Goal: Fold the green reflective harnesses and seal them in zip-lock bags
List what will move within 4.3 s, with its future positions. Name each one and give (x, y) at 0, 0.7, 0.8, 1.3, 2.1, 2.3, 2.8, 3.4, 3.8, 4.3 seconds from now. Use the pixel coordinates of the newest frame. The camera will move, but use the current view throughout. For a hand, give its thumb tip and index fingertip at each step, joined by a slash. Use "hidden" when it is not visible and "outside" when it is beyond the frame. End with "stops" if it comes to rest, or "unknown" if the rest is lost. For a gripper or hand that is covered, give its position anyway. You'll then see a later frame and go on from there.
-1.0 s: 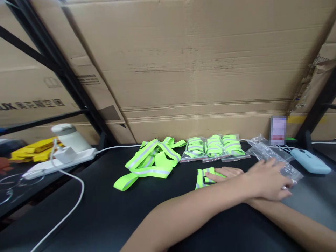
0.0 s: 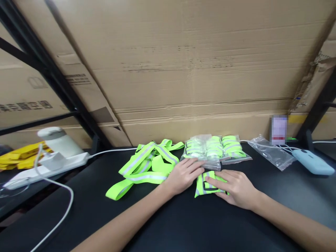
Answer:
folded green reflective harness: (209, 183) (214, 177) (214, 175) (218, 169) (218, 173) (220, 172) (218, 171) (214, 174) (215, 172) (214, 176)
clear zip-lock bag: (202, 153) (197, 152) (196, 151) (192, 148) (192, 151) (195, 147) (186, 152) (186, 165) (189, 170) (190, 168)
left hand: (199, 166)/(205, 168) (198, 169)/(204, 164) (199, 169)/(205, 162) (201, 170)/(211, 164) (207, 174)/(219, 167) (211, 177)/(221, 168) (201, 175)/(213, 166) (197, 192)/(204, 163) (201, 195)/(206, 166) (204, 192)/(208, 166)
right hand: (217, 188)/(207, 179) (222, 180)/(212, 174) (223, 179)/(213, 172) (222, 174)/(216, 165) (220, 177)/(213, 168) (220, 173)/(215, 164) (219, 172)/(215, 163) (219, 179)/(211, 172) (222, 177)/(213, 170) (221, 180)/(211, 174)

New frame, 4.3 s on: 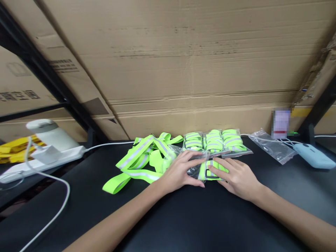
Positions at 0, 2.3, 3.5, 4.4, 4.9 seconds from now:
folded green reflective harness: (214, 170) (221, 165) (214, 162) (210, 158) (208, 157)
clear zip-lock bag: (189, 162) (214, 140) (213, 151) (210, 156) (208, 156)
left hand: (204, 187)/(208, 160) (219, 186)/(220, 161) (213, 177)/(212, 160) (205, 170)/(210, 164) (205, 171)/(200, 173)

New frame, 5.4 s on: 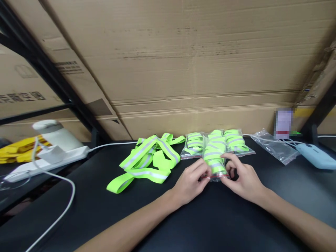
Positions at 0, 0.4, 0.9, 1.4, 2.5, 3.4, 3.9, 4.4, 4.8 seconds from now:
folded green reflective harness: (215, 157) (216, 153) (216, 151) (215, 152) (213, 171) (216, 169) (217, 170) (218, 165) (217, 163)
clear zip-lock bag: (215, 157) (216, 154) (216, 151) (215, 153) (213, 174) (217, 173) (217, 172) (218, 165) (217, 163)
left hand: (208, 173)/(208, 179) (207, 173)/(210, 177) (205, 168)/(204, 169) (209, 173)/(205, 169) (207, 188)/(201, 197) (208, 183)/(205, 185) (208, 181)/(203, 182) (208, 175)/(212, 163) (204, 171)/(207, 170)
right hand: (223, 175)/(220, 161) (229, 173)/(231, 171) (224, 164)/(230, 165) (220, 166)/(230, 169) (219, 182)/(224, 174) (229, 181)/(232, 176) (232, 173)/(229, 168) (232, 168)/(227, 157) (233, 167)/(230, 164)

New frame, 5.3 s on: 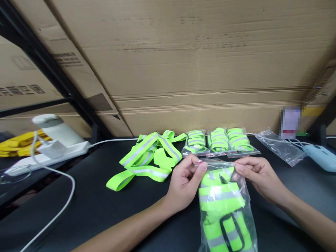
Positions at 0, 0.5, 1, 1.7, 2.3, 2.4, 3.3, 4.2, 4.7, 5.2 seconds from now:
folded green reflective harness: (225, 210) (225, 196) (224, 199) (226, 199) (227, 199) (227, 200) (228, 209) (225, 213) (224, 215) (221, 220)
clear zip-lock bag: (225, 208) (226, 196) (225, 200) (226, 198) (227, 199) (227, 200) (228, 208) (225, 211) (224, 212) (220, 217)
left hand: (206, 163)/(202, 171) (209, 158)/(209, 164) (215, 166)/(213, 166) (208, 158)/(205, 167) (209, 160)/(203, 168) (209, 160)/(202, 168) (214, 166)/(208, 174) (217, 177)/(210, 184) (218, 180)/(211, 185) (219, 186)/(211, 190)
right hand: (236, 166)/(231, 167) (233, 158)/(231, 162) (227, 158)/(228, 164) (233, 160)/(236, 165) (233, 159)/(237, 165) (232, 159)/(236, 165) (229, 165)/(234, 174) (225, 174)/(229, 180) (224, 177)/(226, 181) (222, 187)/(226, 187)

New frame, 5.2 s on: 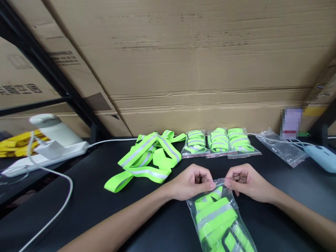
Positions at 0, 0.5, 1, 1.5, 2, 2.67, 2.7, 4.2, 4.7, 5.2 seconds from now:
folded green reflective harness: (222, 223) (219, 228) (218, 228) (219, 229) (234, 194) (224, 184) (224, 185) (221, 182) (222, 166) (217, 170)
clear zip-lock bag: (220, 220) (217, 225) (215, 224) (220, 226) (236, 190) (223, 179) (223, 179) (222, 184) (224, 168) (219, 174)
left hand: (220, 188)/(211, 192) (222, 194)/(211, 198) (224, 192)/(208, 198) (222, 193)/(211, 198) (211, 163)/(209, 169) (207, 156)/(205, 170) (207, 156)/(205, 169) (210, 159)/(209, 164) (208, 165)/(209, 151) (212, 178)/(217, 159)
right hand: (223, 189)/(226, 189) (219, 192)/(220, 193) (218, 191)/(222, 194) (218, 193)/(221, 196) (232, 154)/(235, 163) (231, 156)/(233, 162) (231, 156)/(233, 163) (226, 174)/(217, 162) (226, 177)/(221, 158) (234, 165)/(230, 156)

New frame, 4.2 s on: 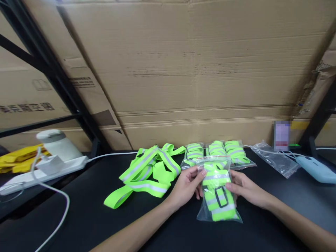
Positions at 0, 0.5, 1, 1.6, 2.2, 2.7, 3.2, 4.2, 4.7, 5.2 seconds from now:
folded green reflective harness: (218, 191) (219, 178) (215, 181) (213, 165) (210, 153) (209, 149) (208, 147) stops
clear zip-lock bag: (218, 190) (220, 178) (216, 183) (214, 169) (210, 155) (210, 152) (208, 149) stops
loose green reflective harness: (149, 172) (149, 172) (149, 172) (149, 172) (149, 172) (149, 172) (145, 169) (158, 145) (195, 167) (195, 169)
clear zip-lock bag: (276, 159) (276, 159) (276, 159) (276, 159) (276, 159) (276, 159) (271, 155) (268, 158) stops
left hand: (208, 171)/(208, 176) (207, 176)/(207, 163) (211, 189)/(215, 170) (207, 184)/(215, 165) (199, 165)/(206, 163) (202, 170)/(208, 161) (186, 159)/(184, 157) (162, 147)/(162, 146) (202, 201)/(222, 189) (196, 171)/(198, 172)
right hand: (223, 185)/(216, 174) (224, 188)/(219, 170) (231, 176)/(227, 167) (230, 173)/(223, 161) (224, 180)/(222, 154) (237, 159)/(234, 161) (255, 158)/(253, 160) (255, 151)/(252, 149) (228, 187)/(219, 173) (226, 190)/(218, 188)

